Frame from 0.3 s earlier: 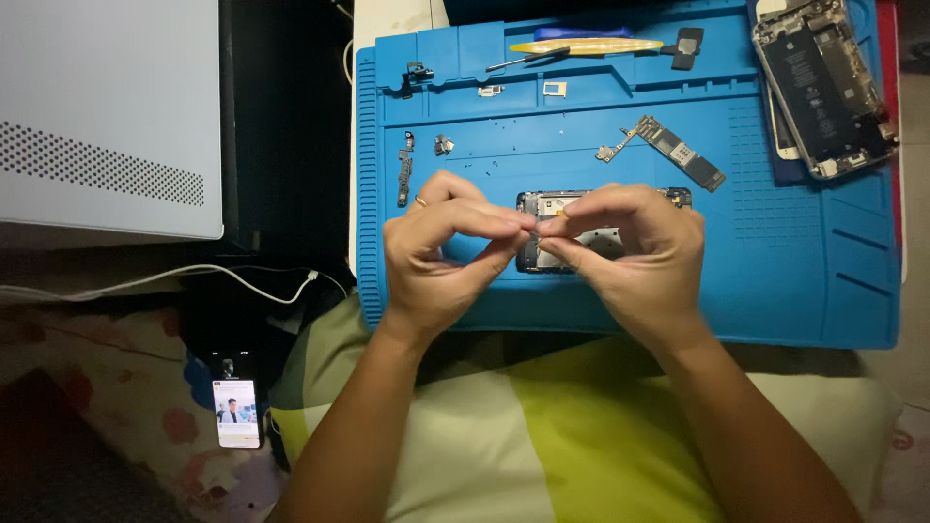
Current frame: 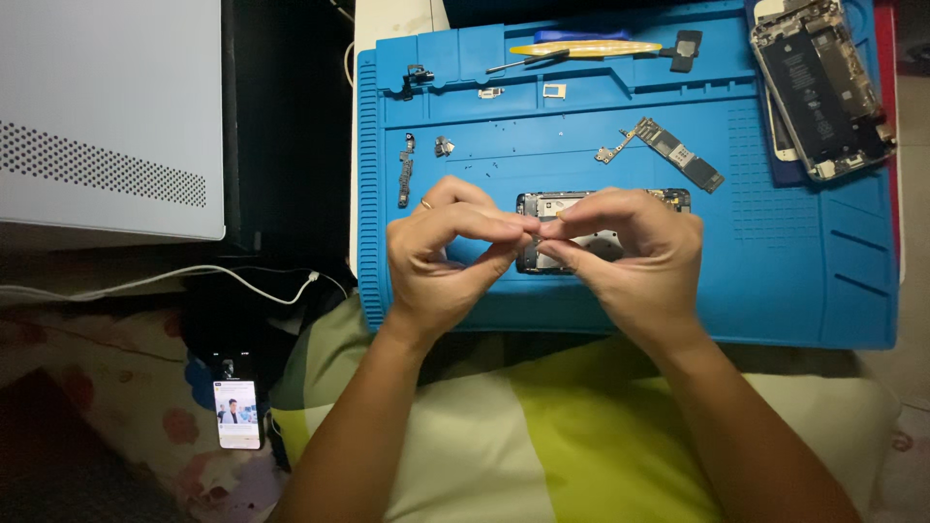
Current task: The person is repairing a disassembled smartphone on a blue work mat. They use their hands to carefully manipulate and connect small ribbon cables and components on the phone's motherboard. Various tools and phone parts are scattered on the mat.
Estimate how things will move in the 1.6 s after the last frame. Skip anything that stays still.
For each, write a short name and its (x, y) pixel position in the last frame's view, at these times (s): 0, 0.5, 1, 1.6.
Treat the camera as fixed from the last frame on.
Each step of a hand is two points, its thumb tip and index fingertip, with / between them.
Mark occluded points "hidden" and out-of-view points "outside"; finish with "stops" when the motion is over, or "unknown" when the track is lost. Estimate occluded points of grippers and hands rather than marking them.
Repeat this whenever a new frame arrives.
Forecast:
right hand: (539, 244)/(557, 217) (538, 243)/(543, 234) (536, 244)/(551, 239) (533, 247)/(555, 242)

